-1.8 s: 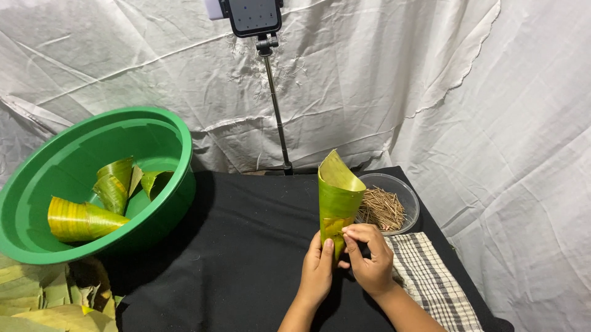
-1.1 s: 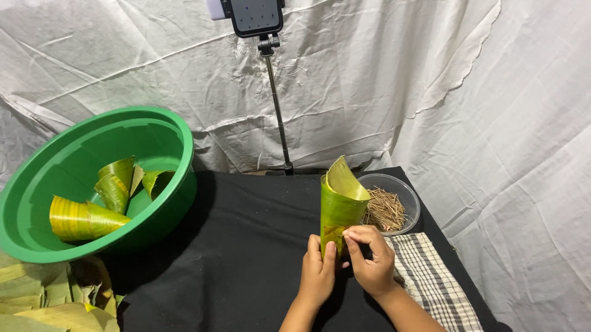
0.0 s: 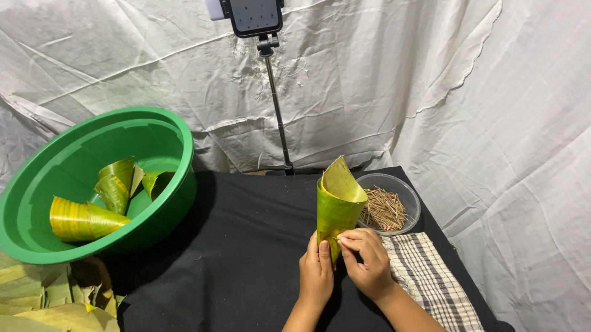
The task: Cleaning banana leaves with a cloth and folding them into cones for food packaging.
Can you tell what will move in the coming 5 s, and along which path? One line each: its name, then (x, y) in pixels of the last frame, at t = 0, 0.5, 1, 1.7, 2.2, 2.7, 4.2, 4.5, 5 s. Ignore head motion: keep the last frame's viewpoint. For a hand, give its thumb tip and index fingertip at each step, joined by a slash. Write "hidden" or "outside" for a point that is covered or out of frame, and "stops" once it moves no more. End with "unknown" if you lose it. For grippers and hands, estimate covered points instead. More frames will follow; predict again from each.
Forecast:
green banana leaf cone: (337, 208) (336, 208) (339, 208) (341, 207) (346, 207) (342, 209) (338, 217) (337, 221) (337, 223)
left hand: (324, 243)/(327, 228) (322, 244)/(326, 229) (323, 244)/(327, 229) (323, 242)/(332, 231) (328, 246)/(331, 230) (326, 241)/(333, 229) (325, 243)/(332, 240) (326, 244)/(334, 242) (328, 247)/(335, 245)

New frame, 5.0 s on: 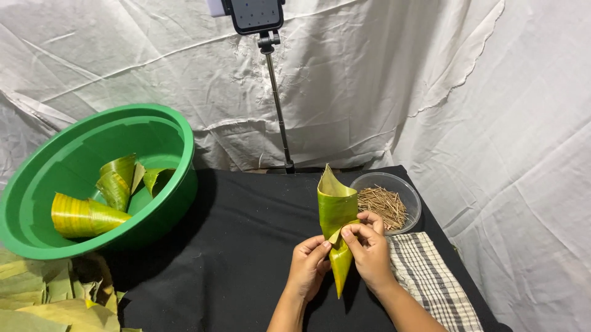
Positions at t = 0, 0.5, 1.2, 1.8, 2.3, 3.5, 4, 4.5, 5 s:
green banana leaf cone: (338, 220) (335, 219) (313, 211) (290, 225) (286, 225) (274, 281) (277, 298) (266, 299) (241, 304)
left hand: (328, 244)/(336, 242) (326, 242)/(332, 237) (316, 236)/(319, 219) (289, 236)/(307, 218) (267, 238)/(269, 218) outside/(253, 316) outside outside/(213, 322) outside/(204, 326)
right hand: (344, 234)/(342, 235) (338, 239)/(338, 237) (325, 253)/(320, 232) (326, 258)/(320, 232) (326, 254)/(324, 230) (336, 323)/(331, 304) outside/(330, 312) outside outside/(262, 298)

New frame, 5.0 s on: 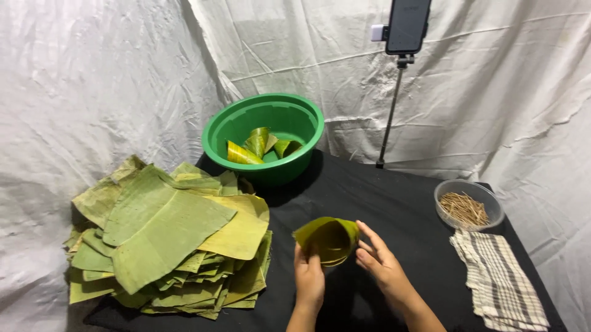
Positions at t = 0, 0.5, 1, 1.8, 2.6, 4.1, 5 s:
green banana leaf cone: (329, 240) (287, 152) (264, 156) stops
yellow-green banana leaf piece: (240, 227) (240, 227) (240, 227) (291, 238) (381, 277) (376, 281) (379, 259)
checkered cloth: (501, 279) (501, 279) (501, 279) (501, 279) (491, 271) (504, 281) (527, 295)
left hand: (315, 247)/(314, 233) (275, 161)/(265, 137) (260, 200)/(247, 173) (242, 264)/(248, 244) (328, 299)/(320, 272) outside/(327, 283) (323, 238)/(317, 223)
right hand: (359, 253)/(358, 224) (297, 154)/(294, 134) (287, 188)/(285, 174) (332, 239)/(325, 236) (481, 279)/(484, 270) (479, 274)/(466, 255) (441, 267)/(440, 266)

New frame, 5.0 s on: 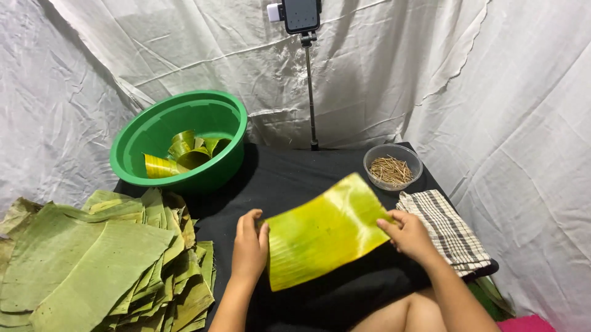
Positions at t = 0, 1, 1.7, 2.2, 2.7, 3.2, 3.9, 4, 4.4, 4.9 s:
yellow-green banana leaf piece: (323, 232) (341, 232) (331, 241) (328, 241) (328, 239) (320, 249) (320, 240) (309, 242) (324, 250) (334, 263)
checkered cloth: (447, 231) (302, 247) (414, 227) (432, 224) stops
left hand: (267, 226)/(258, 213) (282, 280)/(274, 257) (286, 285)/(282, 261) (295, 296)/(296, 270) (291, 269)/(291, 257) (286, 260)/(287, 254) (260, 242)/(276, 230) (272, 248)/(268, 221) (330, 293)/(323, 250) (333, 275)/(328, 246)
right hand: (379, 225)/(379, 224) (275, 255)/(278, 246) (399, 216)/(393, 197) (386, 261)/(362, 236) (380, 223)/(365, 209) (345, 200)/(341, 196) (337, 261)/(335, 256) (336, 267)/(327, 259) (346, 264)/(324, 255) (341, 281)/(329, 258)

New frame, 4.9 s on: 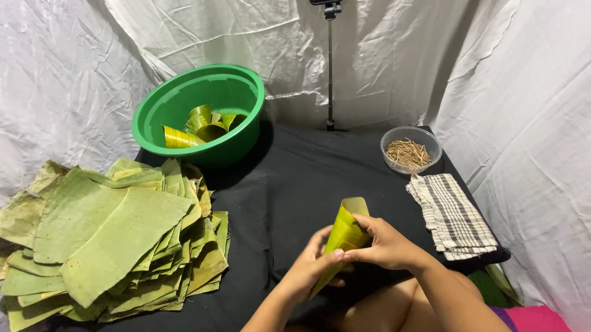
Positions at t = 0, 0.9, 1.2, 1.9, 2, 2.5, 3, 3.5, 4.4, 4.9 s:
yellow-green banana leaf piece: (342, 240) (364, 206) (375, 199) (383, 195) (386, 192) (352, 142) (356, 145) (360, 140) stops
small wooden pin: hidden hidden hidden hidden hidden hidden hidden (372, 146) (370, 145) (402, 133)
left hand: (340, 253)/(337, 227) (349, 242)/(340, 214) (360, 219)/(365, 220) (359, 212)/(377, 217) (364, 203)/(381, 214) (345, 160)/(360, 162) (350, 158)/(366, 159) (352, 153)/(368, 154) stops
right hand: (348, 259)/(338, 237) (371, 211)/(367, 197) (382, 207)/(381, 194) (395, 201)/(384, 186) (398, 198)/(387, 183) (402, 151)/(400, 148) (392, 163)/(392, 162) (378, 146)/(378, 142) (373, 149)/(375, 145) (404, 139)/(406, 132)

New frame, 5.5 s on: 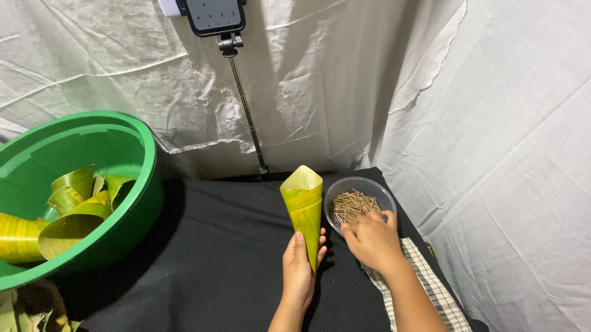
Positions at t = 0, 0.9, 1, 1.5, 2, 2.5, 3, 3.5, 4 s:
small wooden pin: hidden hidden hidden (348, 227) (322, 236) (311, 233) (311, 237) (317, 233) (314, 238)
left hand: (297, 232)/(316, 227) (296, 232)/(316, 227) (295, 232)/(316, 227) (295, 233)/(315, 227) (289, 234)/(311, 231) (289, 234)/(313, 232) (298, 239)/(317, 245) (294, 237)/(318, 235) (298, 241)/(315, 232)
right hand: (345, 226)/(350, 238) (345, 230)/(350, 243) (346, 229)/(348, 236) (351, 229)/(352, 226) (331, 237)/(328, 218) (320, 238)/(324, 231) (316, 246)/(317, 242) (326, 234)/(323, 230) (321, 238)/(320, 235)

